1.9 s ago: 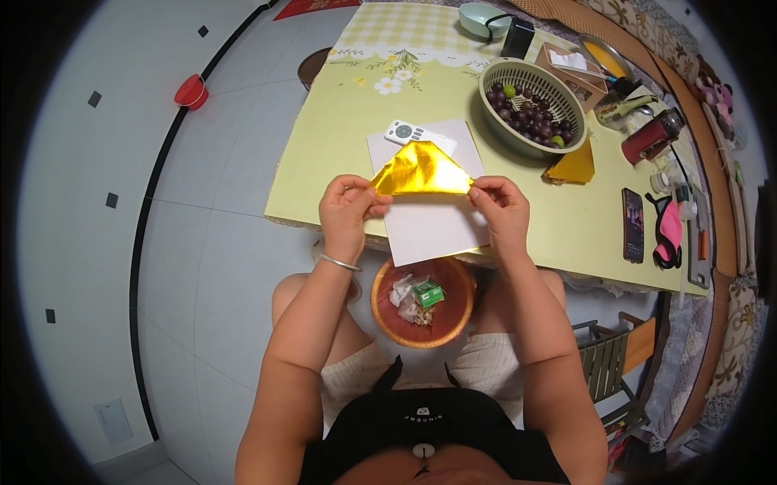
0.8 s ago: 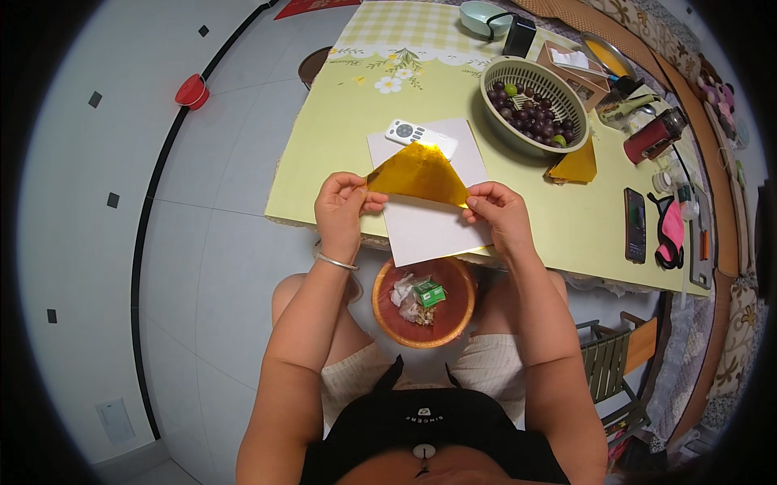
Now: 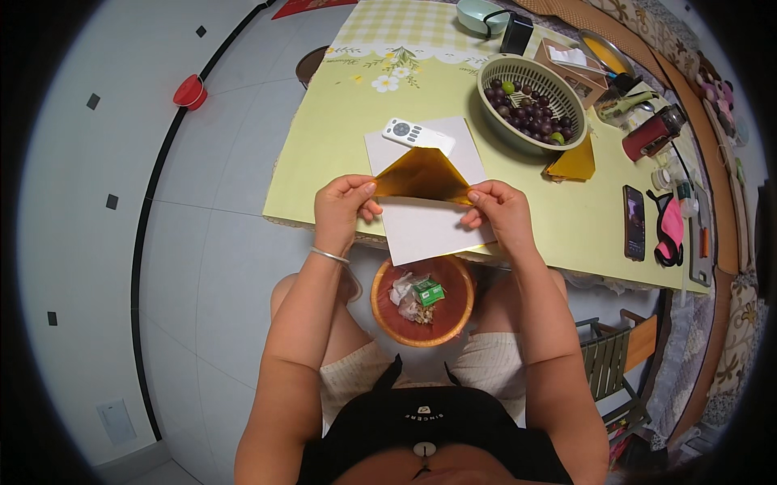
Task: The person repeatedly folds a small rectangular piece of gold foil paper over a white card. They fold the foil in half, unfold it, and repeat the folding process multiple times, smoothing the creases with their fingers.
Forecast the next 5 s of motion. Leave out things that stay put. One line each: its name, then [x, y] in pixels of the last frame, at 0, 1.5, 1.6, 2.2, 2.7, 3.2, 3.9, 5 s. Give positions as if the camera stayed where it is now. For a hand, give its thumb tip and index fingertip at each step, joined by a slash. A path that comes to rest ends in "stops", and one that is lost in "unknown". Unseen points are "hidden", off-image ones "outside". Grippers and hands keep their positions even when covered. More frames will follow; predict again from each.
folded triangular gold foil paper: [421, 177] [574, 156] [575, 157] stops
rectangular gold foil sheet with white back: [429, 213] [429, 213] [429, 213] [429, 213] [458, 190] [456, 189] [436, 185] [427, 179]
left hand: [370, 183]/[373, 180] [395, 194]/[397, 178] [396, 196]/[398, 182] [422, 264]/[421, 242] [417, 254]/[421, 248] [410, 235]/[409, 230] [383, 212]/[374, 210] [386, 201]/[373, 205]
right hand: [471, 193]/[467, 195] [575, 174]/[574, 176] [568, 171]/[565, 173] [566, 164]/[554, 175] [488, 188]/[485, 190] [480, 225]/[472, 194] [477, 186]/[478, 183] [478, 171]/[480, 174]

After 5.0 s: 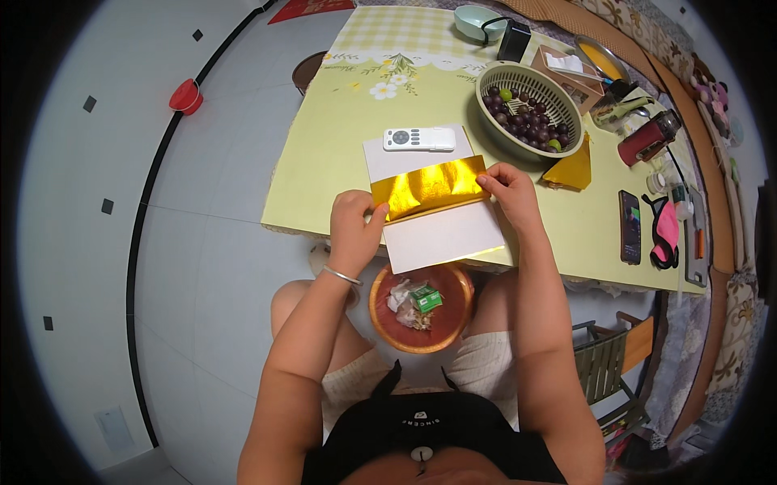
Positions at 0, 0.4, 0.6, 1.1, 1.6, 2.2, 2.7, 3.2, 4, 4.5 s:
left hand: [385, 208]/[372, 213] [381, 202]/[372, 204] [382, 194]/[380, 184] [426, 247]/[418, 195] [429, 253]/[420, 196] [429, 261]/[425, 207] [428, 266]/[414, 202] [378, 205]/[369, 187] [370, 183]/[365, 177] [367, 179]/[365, 179]
right hand: [476, 179]/[478, 181] [472, 177]/[481, 180] [473, 177]/[483, 176] [473, 178]/[480, 179] [475, 181]/[481, 180] [418, 236]/[415, 191] [428, 238]/[445, 186] [472, 193]/[482, 168] [476, 178]/[475, 164] [479, 174]/[476, 162]

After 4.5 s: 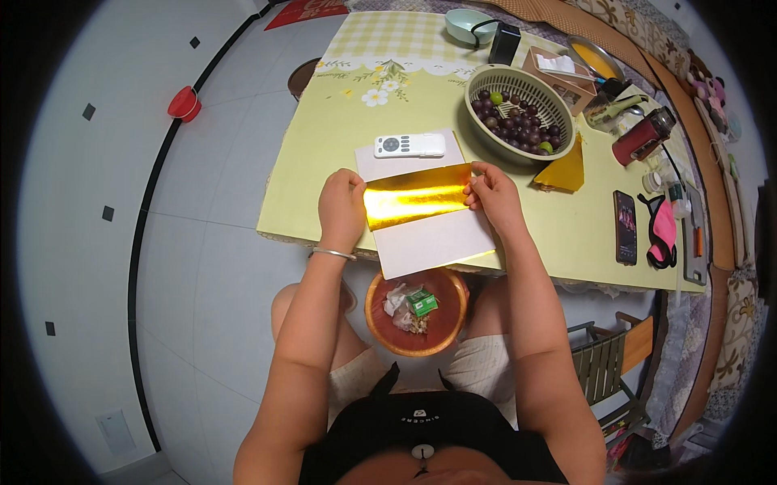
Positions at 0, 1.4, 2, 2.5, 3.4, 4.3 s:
rectangular gold foil sheet with white back: [418, 198] [426, 210] [429, 210] [423, 212] [425, 211] [414, 215]
left hand: [359, 186]/[357, 186] [376, 220]/[367, 225] [386, 222]/[401, 206] [408, 234]/[415, 208] [437, 274]/[403, 213] [385, 227]/[384, 225]
right hand: [471, 178]/[468, 166] [478, 200]/[482, 204] [477, 202]/[482, 194] [423, 260]/[424, 210] [440, 242]/[450, 195] [440, 224]/[435, 199]

